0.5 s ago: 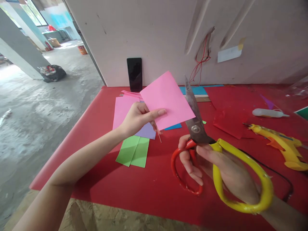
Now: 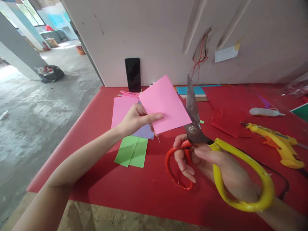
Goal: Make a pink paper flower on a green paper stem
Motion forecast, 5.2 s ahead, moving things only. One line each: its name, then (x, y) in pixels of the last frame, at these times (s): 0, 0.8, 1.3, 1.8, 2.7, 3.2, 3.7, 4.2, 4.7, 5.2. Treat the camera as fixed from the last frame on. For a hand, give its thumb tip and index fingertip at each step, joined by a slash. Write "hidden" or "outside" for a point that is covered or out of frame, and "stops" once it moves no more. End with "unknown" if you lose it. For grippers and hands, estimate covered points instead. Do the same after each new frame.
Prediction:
folded pink paper squares: (165, 105) (165, 104) (168, 109) (170, 108) (155, 101) (136, 69) (147, 78) (148, 81) (184, 125) (185, 123)
scissors with red and yellow handles: (197, 137) (192, 140) (198, 140) (200, 139) (198, 145) (208, 139) (199, 145) (215, 139) (257, 129) (257, 127)
left hand: (163, 117)/(159, 129) (163, 112)/(154, 126) (169, 120)/(152, 135) (169, 115)/(163, 126) (147, 96)/(152, 94) (141, 80)/(137, 82) (146, 83)/(140, 95) (153, 90)/(146, 98) (184, 133)/(175, 135) (174, 119)/(165, 129)
right hand: (187, 145)/(180, 149) (183, 147)/(174, 154) (193, 139)/(182, 155) (189, 140)/(186, 156) (195, 156)/(181, 165) (206, 167)/(187, 157) (193, 166)/(174, 162) (197, 153)/(189, 148) (199, 136)/(209, 127) (202, 133)/(211, 125)

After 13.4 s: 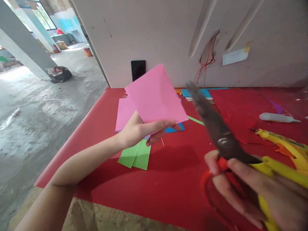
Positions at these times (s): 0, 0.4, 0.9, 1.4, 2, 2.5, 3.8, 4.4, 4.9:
folded pink paper squares: (156, 98) (151, 96) (172, 124) (174, 140) (175, 139) (175, 141) (175, 140) (175, 141) (175, 138)
scissors with red and yellow handles: hidden (208, 128) (206, 138) stops
left hand: (177, 120)/(176, 130) (169, 107)/(169, 117) (182, 143)/(176, 143) (136, 88)/(136, 84) (137, 87)/(135, 84) (138, 88)/(136, 84) (144, 110)/(146, 113) (142, 93)/(141, 91) unknown

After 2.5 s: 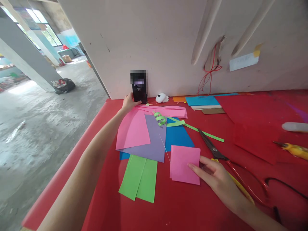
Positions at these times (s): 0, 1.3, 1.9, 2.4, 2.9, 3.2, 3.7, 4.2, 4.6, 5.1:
left hand: (138, 98)/(136, 95) (146, 125)/(148, 127) (143, 104)/(141, 102) unknown

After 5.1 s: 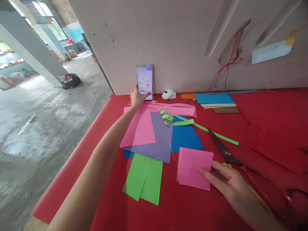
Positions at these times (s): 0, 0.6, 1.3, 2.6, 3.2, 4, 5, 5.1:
left hand: (148, 94)/(142, 86) (148, 94)/(142, 86) (142, 87)/(141, 86) stops

